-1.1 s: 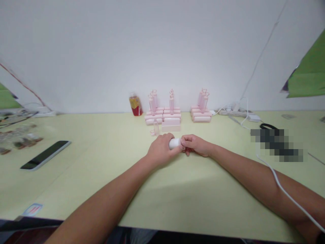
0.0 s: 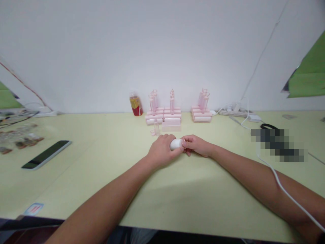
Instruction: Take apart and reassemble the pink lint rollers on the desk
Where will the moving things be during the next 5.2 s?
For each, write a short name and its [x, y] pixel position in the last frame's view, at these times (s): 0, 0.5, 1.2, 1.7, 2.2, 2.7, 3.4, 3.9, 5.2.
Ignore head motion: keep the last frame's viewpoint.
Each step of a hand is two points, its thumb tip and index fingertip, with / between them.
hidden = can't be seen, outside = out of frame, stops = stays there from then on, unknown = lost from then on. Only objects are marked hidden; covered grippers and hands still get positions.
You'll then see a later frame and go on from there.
left hand: [183, 148]/[176, 144] [184, 147]/[176, 145] [183, 147]/[174, 145] [183, 146]/[173, 144] [182, 146]/[171, 142] [179, 145]/[170, 139] [177, 146]/[171, 139] [178, 144]/[173, 138] [179, 152]/[179, 135]
right hand: [182, 144]/[183, 149] [182, 143]/[182, 147] [180, 142]/[182, 146] [179, 141]/[181, 145] [180, 142]/[178, 143] [179, 146]/[176, 139] [179, 146]/[175, 139] [179, 142]/[176, 137] [182, 135]/[180, 135]

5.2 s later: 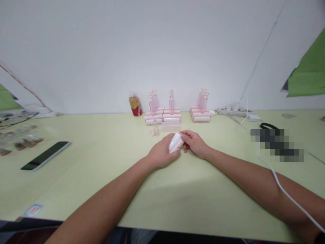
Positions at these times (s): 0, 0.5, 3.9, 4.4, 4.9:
left hand: [178, 153]/[179, 135] [178, 152]/[179, 135] [176, 146]/[174, 135] stops

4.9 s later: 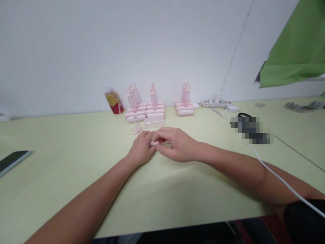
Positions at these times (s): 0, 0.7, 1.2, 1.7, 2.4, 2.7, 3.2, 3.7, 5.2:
pink lint roller head with white roll: [156, 142] [162, 136] [160, 138] [171, 124] [168, 125] [167, 126] [166, 128] [165, 131] [183, 122]
clear pink roller handle: [138, 126] [138, 126] [139, 128] [153, 136] [158, 136] [158, 137] [155, 138] [154, 141] [167, 133]
pink heart-shaped end cap: [134, 131] [134, 131] [134, 131] [134, 131] [134, 131] [134, 131] [134, 131] [134, 131] [153, 138]
left hand: [158, 145]/[158, 134] [137, 130]/[133, 120] [142, 130]/[135, 120] [155, 141]/[156, 137] [160, 142]/[160, 136] [160, 142]/[160, 136] [158, 142]/[159, 134] [158, 144]/[159, 137] [154, 137]/[152, 136]
right hand: [161, 151]/[157, 148] [167, 139]/[165, 130] [166, 146]/[162, 136] [174, 126]/[174, 126] [172, 127]/[170, 128] [172, 127]/[169, 129] [169, 133]/[168, 132] [167, 137]/[168, 137] [175, 123]/[171, 128]

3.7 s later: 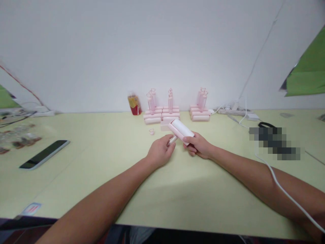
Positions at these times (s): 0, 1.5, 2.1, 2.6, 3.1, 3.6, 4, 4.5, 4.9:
pink lint roller head with white roll: [182, 132] [200, 125] [203, 124] [212, 129] [209, 128] [210, 128] [211, 127] [203, 119] [189, 119]
clear pink roller handle: [171, 141] [183, 135] [184, 135] [191, 137] [191, 139] [192, 139] [194, 138] [193, 135] [191, 138]
pink heart-shaped end cap: [152, 131] [170, 138] [174, 140] [179, 144] [180, 148] [180, 148] [182, 149] [187, 147] [194, 153]
left hand: [174, 144]/[175, 138] [170, 137]/[168, 137] [178, 141]/[176, 138] [182, 144]/[178, 151] [182, 149]/[175, 155] [182, 149]/[176, 155] [183, 150]/[178, 155] [186, 151]/[183, 153] [170, 129]/[171, 121]
right hand: [183, 139]/[184, 138] [192, 126]/[188, 130] [193, 127]/[189, 129] [186, 134]/[188, 143] [184, 139]/[189, 147] [184, 139]/[189, 146] [185, 138]/[189, 147] [186, 137]/[185, 135] [186, 135]/[186, 133]

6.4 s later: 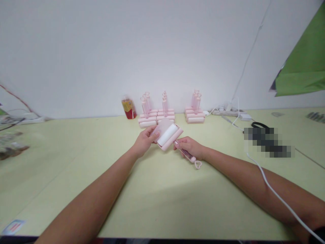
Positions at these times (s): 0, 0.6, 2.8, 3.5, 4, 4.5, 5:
pink lint roller head with white roll: [170, 137] [170, 137] [199, 123] stops
clear pink roller handle: [185, 152] [185, 152] [201, 109] stops
pink heart-shaped end cap: [197, 163] [197, 163] [203, 98] [201, 98] stops
translucent pink roller cover: [163, 129] [165, 132] [199, 125] stops
pink lint roller: [166, 118] [166, 118] [166, 118] [166, 118] [166, 118] [166, 118] [179, 131]
translucent pink roller cover: [165, 123] [165, 123] [165, 123] [165, 123] [165, 123] [168, 122] [181, 135]
left hand: [160, 133]/[162, 127] [164, 137]/[166, 130] [168, 147]/[169, 138] [168, 147]/[169, 139] [167, 131]/[165, 124] [170, 114]/[168, 112] [173, 126]/[171, 129]
right hand: [175, 146]/[175, 151] [175, 146]/[175, 150] [206, 122]/[207, 118] [204, 125]/[203, 120] [193, 132]/[191, 133] [192, 132]/[190, 133] [185, 134]/[183, 135]

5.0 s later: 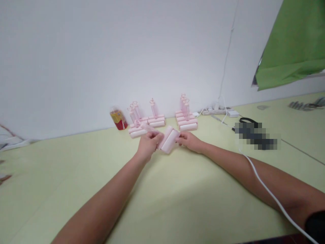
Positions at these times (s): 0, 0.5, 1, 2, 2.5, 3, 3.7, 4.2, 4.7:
pink lint roller: [168, 140] [163, 146] [151, 149] [156, 154] [159, 152] [176, 141] [164, 159] [165, 165] [167, 164]
translucent pink roller cover: [171, 142] [173, 146] [174, 145] [180, 139] [177, 141] stops
left hand: [163, 134]/[162, 137] [155, 143]/[156, 144] [142, 139]/[145, 145] [149, 142]/[151, 149] [149, 142]/[154, 146] [163, 151]/[166, 156] [166, 159]/[164, 154] [166, 160]/[164, 161] [165, 160]/[163, 162]
right hand: [176, 140]/[175, 140] [174, 142]/[171, 142] [177, 147]/[174, 138] [187, 139]/[182, 132] [169, 154]/[167, 147] [177, 139]/[177, 135] [168, 165]/[163, 154] [167, 173]/[164, 163] [166, 172]/[163, 162]

